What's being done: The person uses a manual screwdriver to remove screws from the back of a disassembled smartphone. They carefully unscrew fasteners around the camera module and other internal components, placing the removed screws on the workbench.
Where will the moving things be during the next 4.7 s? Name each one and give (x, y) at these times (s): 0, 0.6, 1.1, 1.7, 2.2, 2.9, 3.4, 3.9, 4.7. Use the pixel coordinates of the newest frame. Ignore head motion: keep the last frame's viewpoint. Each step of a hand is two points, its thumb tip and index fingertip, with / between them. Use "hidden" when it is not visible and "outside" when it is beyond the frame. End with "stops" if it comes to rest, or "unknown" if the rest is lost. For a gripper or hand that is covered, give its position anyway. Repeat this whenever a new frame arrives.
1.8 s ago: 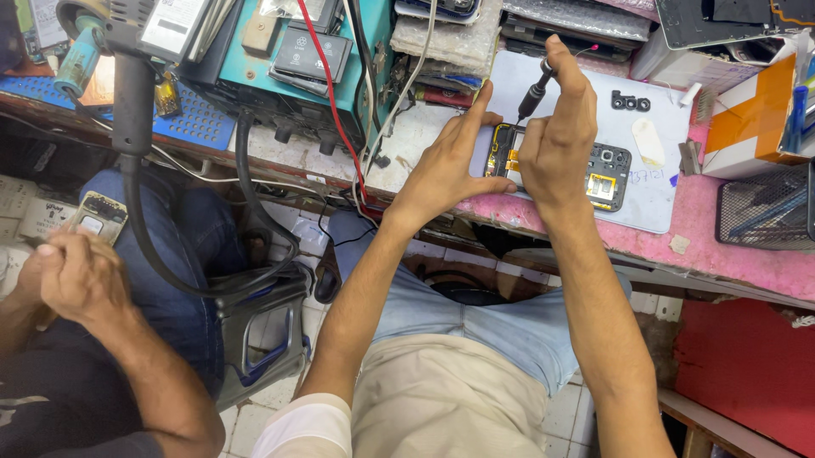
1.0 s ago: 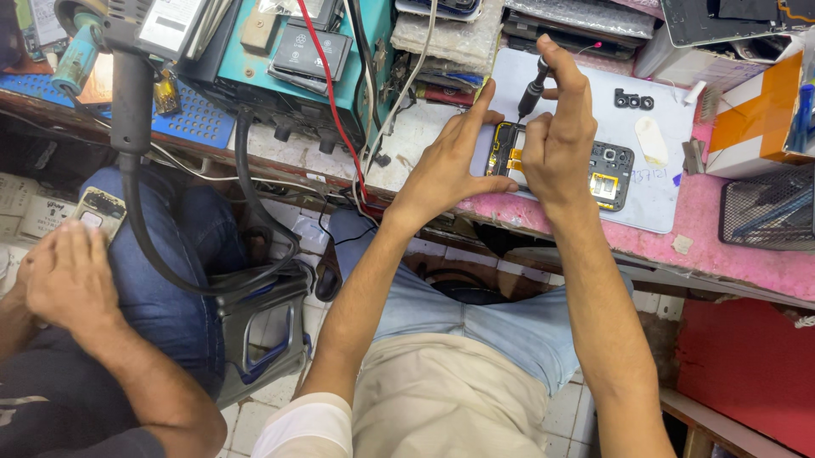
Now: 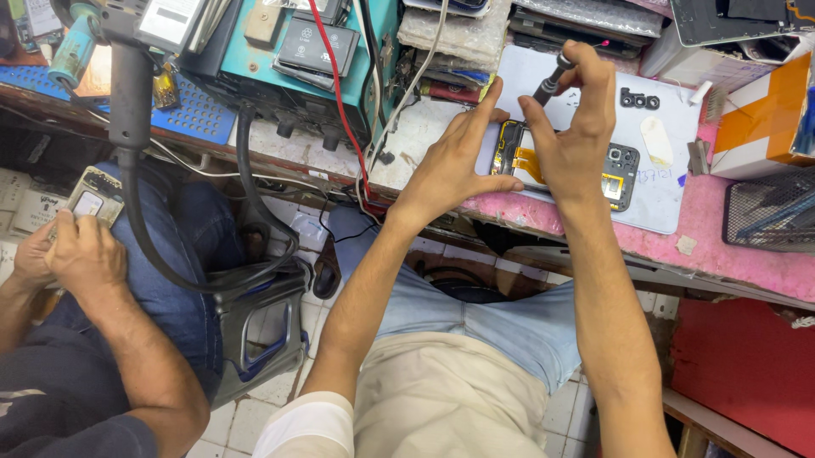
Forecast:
black and silver precision screwdriver: (549, 85) (546, 88) (557, 81) (559, 84) (575, 83) (586, 78) (594, 80) (630, 82) (631, 81)
left hand: (520, 195)/(494, 78) (520, 195)/(494, 79) (521, 192)/(505, 88) (496, 128)/(504, 119) (503, 121)/(497, 113) (523, 99)/(531, 87) (512, 117)/(514, 121) (510, 124)/(516, 117) (506, 126)/(509, 115)
right hand: (526, 99)/(568, 49) (542, 111)/(576, 49) (547, 98)/(584, 44) (564, 95)/(591, 45) (568, 87)/(614, 55) (579, 80)/(628, 51) (590, 79)/(638, 54) (628, 82)/(686, 62) (628, 83)/(684, 62)

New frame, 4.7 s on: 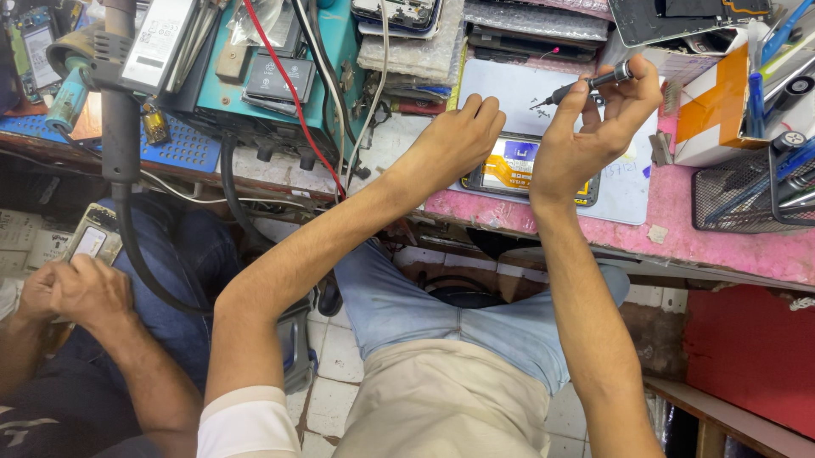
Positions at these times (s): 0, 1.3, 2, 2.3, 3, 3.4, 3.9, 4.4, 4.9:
black and silver precision screwdriver: (582, 87) (534, 93) (536, 95) (536, 94) (536, 96) (574, 94) (607, 98) (606, 98) (523, 102)
left hand: (476, 136)/(478, 125) (479, 134)/(482, 122) (473, 138)/(477, 123) (470, 135)/(478, 122) (473, 137)/(481, 123) (481, 124)/(491, 110) (518, 105)/(531, 92) (523, 96)/(546, 80) (454, 117)/(465, 95)
right hand: (581, 88)/(626, 66) (527, 95)/(558, 62) (526, 95)/(560, 57) (527, 96)/(559, 63) (527, 97)/(560, 59) (568, 91)/(609, 72) (612, 94)/(657, 83) (607, 95)/(653, 82) (513, 105)/(545, 71)

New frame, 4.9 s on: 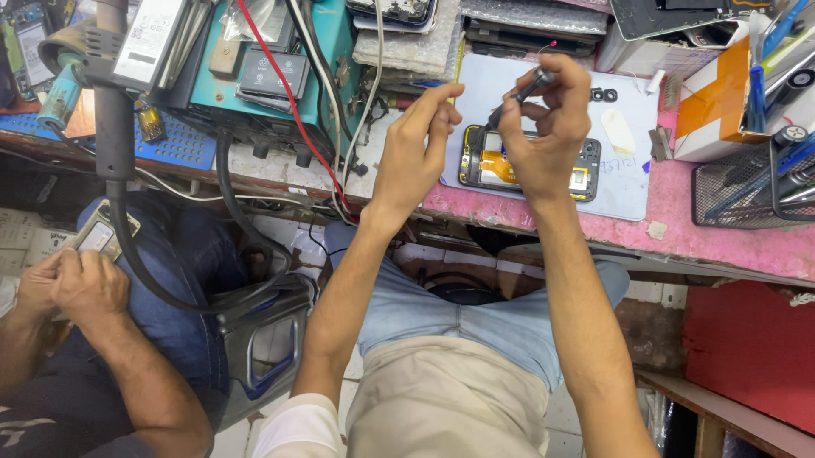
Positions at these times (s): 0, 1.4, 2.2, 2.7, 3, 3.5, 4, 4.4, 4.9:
black and silver precision screwdriver: (518, 97) (468, 132) (477, 125) (478, 123) (485, 115) (483, 117) (536, 111) (571, 105) (611, 119)
left hand: (448, 112)/(460, 90) (444, 156)/(448, 142) (445, 156)/(447, 142) (445, 156)/(447, 142) (453, 161)/(454, 149) (459, 160)/(462, 144) (459, 155)/(454, 150) (504, 108)/(498, 98) (548, 90)/(545, 82)
right hand: (509, 99)/(541, 64) (487, 136)/(465, 91) (495, 130)/(487, 84) (492, 124)/(492, 76) (489, 120)/(504, 76) (471, 127)/(491, 88) (526, 105)/(572, 84) (577, 97)/(631, 80) (626, 109)/(678, 105)

